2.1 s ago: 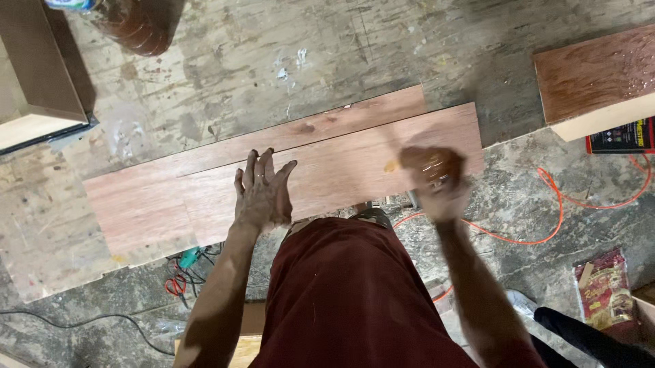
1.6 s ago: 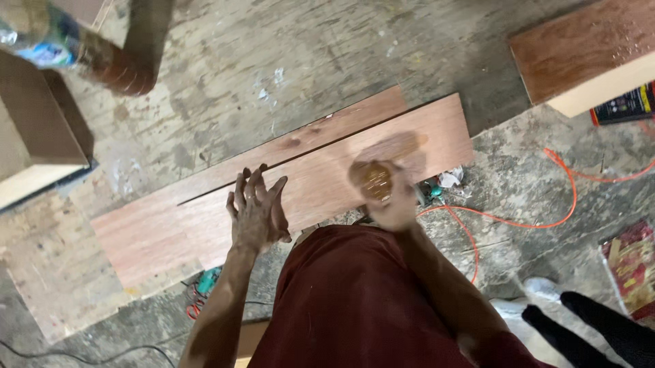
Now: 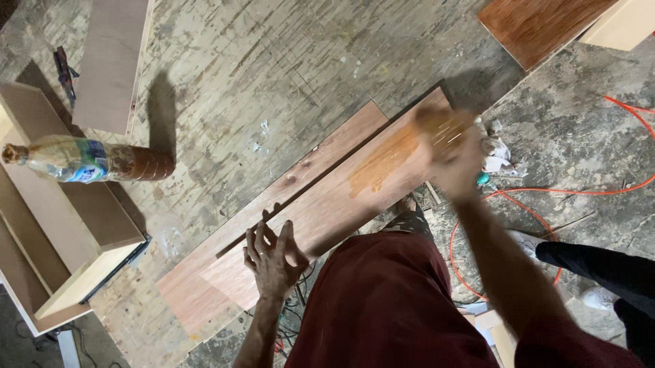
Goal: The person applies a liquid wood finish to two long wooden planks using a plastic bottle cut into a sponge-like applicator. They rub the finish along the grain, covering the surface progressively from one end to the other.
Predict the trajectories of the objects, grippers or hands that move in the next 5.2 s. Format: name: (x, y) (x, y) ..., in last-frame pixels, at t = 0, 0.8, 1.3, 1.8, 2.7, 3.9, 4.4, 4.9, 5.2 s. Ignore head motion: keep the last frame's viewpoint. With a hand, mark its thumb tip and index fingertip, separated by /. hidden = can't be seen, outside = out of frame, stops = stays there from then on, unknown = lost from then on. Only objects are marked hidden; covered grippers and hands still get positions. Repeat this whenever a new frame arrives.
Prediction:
small plastic applicator bottle of amber finish: (442, 131) (369, 175) (468, 140) (487, 121) (480, 120) (469, 186) (441, 189) (435, 191) (472, 157)
right hand: (426, 143)/(445, 127) (372, 194)/(373, 166) (457, 138)/(481, 117) (464, 129)/(493, 105) (474, 133)/(501, 111) (469, 187)/(485, 182) (446, 190)/(447, 188) (430, 202)/(435, 193) (460, 173)/(478, 155)

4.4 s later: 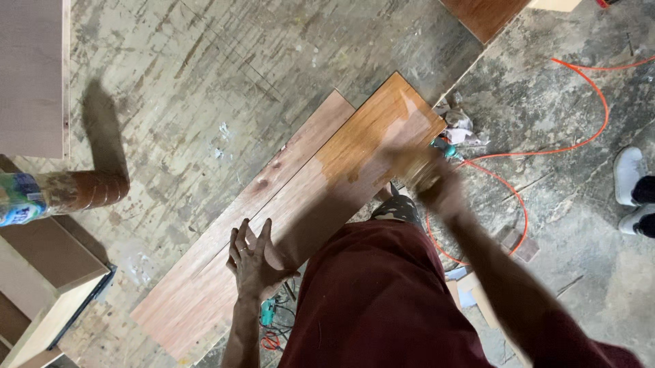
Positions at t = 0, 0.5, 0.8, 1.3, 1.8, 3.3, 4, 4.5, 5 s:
small plastic applicator bottle of amber finish: (417, 167) (411, 169) (443, 131) (446, 116) (445, 104) (422, 80) (450, 105) (454, 103) (469, 122)
long wooden plank with amber finish: (319, 194) (318, 196) (317, 193) (318, 192) (316, 191) (323, 194) (317, 207) (316, 206) (311, 207)
right hand: (422, 167)/(422, 166) (407, 181)/(411, 171) (433, 148)/(449, 128) (440, 140)/(449, 110) (427, 134)/(440, 120) (411, 95)/(414, 67) (456, 116)/(456, 94) (435, 119)/(463, 81) (452, 142)/(490, 117)

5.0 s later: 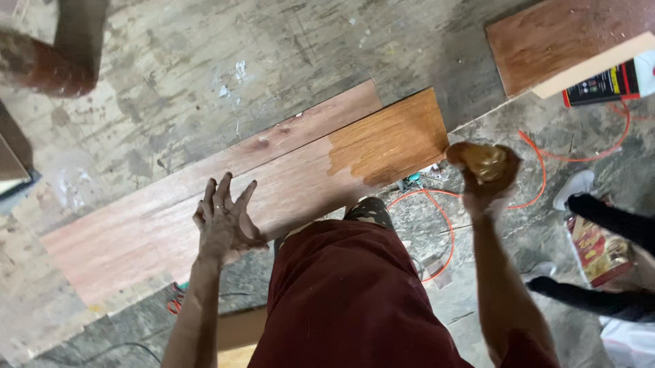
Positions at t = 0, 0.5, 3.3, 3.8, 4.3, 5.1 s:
small plastic applicator bottle of amber finish: (479, 159) (405, 186) (298, 209) (288, 213) (297, 204) (344, 156)
left hand: (264, 245)/(255, 187) (258, 242)/(251, 187) (265, 243)/(251, 180) (261, 246)/(247, 185) (261, 245)/(243, 183) (264, 244)/(239, 180)
right hand: (457, 172)/(499, 162) (402, 201)/(411, 191) (320, 190)/(318, 186) (308, 204)/(301, 196) (306, 217)/(301, 187) (348, 165)/(360, 150)

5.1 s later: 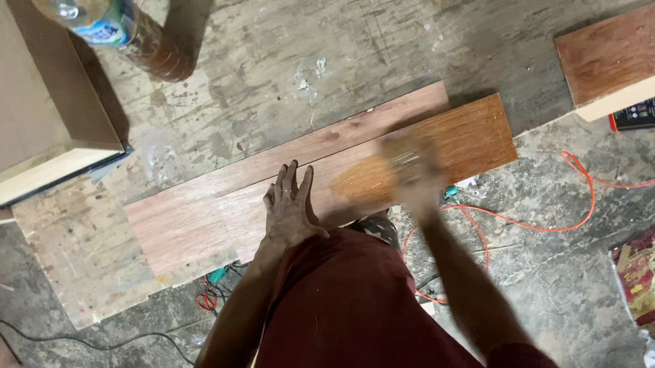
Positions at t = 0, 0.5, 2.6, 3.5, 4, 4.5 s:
small plastic applicator bottle of amber finish: (403, 158) (391, 161) (442, 208) (376, 212) (329, 219) (388, 181)
long wooden plank with amber finish: (370, 173) (374, 170) (379, 173) (382, 167) stops
left hand: (328, 235)/(309, 172) (327, 235)/(304, 172) (328, 235)/(306, 173) (333, 237)/(305, 173) (335, 238)/(306, 174) (330, 235)/(286, 180)
right hand: (406, 168)/(420, 153) (388, 173)/(396, 158) (429, 216)/(442, 207) (415, 216)/(378, 198) (342, 213)/(337, 204) (393, 170)/(390, 168)

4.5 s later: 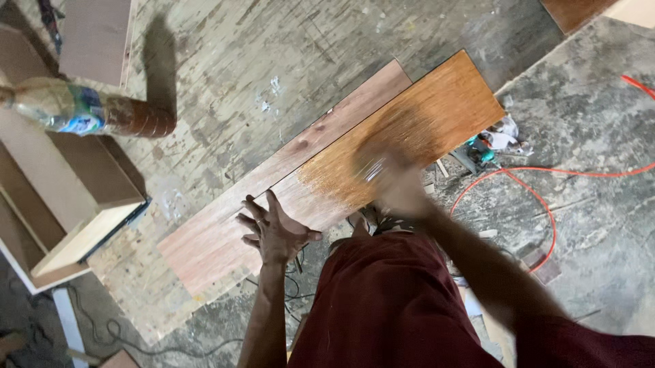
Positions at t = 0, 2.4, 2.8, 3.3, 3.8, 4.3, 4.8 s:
small plastic applicator bottle of amber finish: (377, 169) (514, 122) (523, 44) (543, 34) (354, 177) (488, 139) (347, 236)
long wooden plank with amber finish: (363, 158) (359, 162) (356, 169) (356, 165) (358, 163) (351, 175) (324, 197)
left hand: (322, 235)/(271, 193) (296, 247)/(246, 222) (298, 250)/(242, 223) (300, 247)/(241, 224) (301, 250)/(243, 221) (265, 264)/(238, 228) (231, 258)/(226, 233)
right hand: (379, 156)/(375, 155) (501, 133)/(549, 122) (502, 46)/(569, 13) (510, 42)/(571, 16) (366, 181)/(371, 171) (465, 147)/(490, 134) (331, 243)/(350, 231)

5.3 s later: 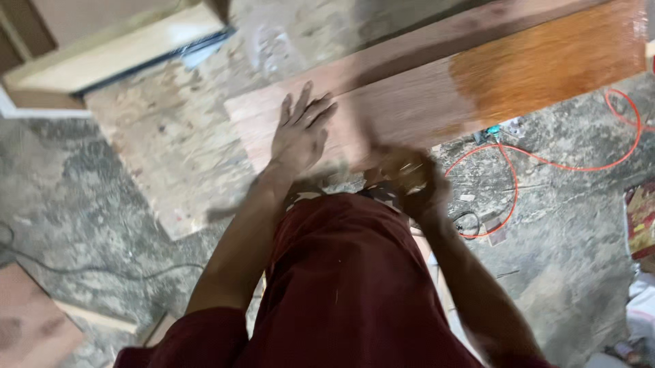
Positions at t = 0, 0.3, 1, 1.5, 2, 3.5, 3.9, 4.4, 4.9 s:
small plastic applicator bottle of amber finish: (402, 169) (375, 187) (434, 165) (457, 160) (420, 160) (477, 130) (503, 107) (511, 123) (518, 135)
long wooden plank with amber finish: (496, 82) (485, 85) (493, 89) (495, 86) (495, 85) (506, 90) (510, 83) (496, 91) (496, 90)
left hand: (328, 128)/(338, 106) (328, 125)/(340, 105) (329, 126)/(341, 107) (331, 126)/(341, 108) (332, 124)/(342, 106) (339, 122)/(350, 105) (344, 122)/(354, 103) (341, 123)/(353, 104) (338, 123)/(351, 105)
right hand: (399, 176)/(414, 160) (387, 194)/(394, 171) (415, 172)/(440, 156) (440, 170)/(479, 152) (414, 170)/(431, 154) (471, 141)/(486, 127) (487, 125)/(505, 107) (499, 136)/(520, 124) (501, 143)/(527, 127)

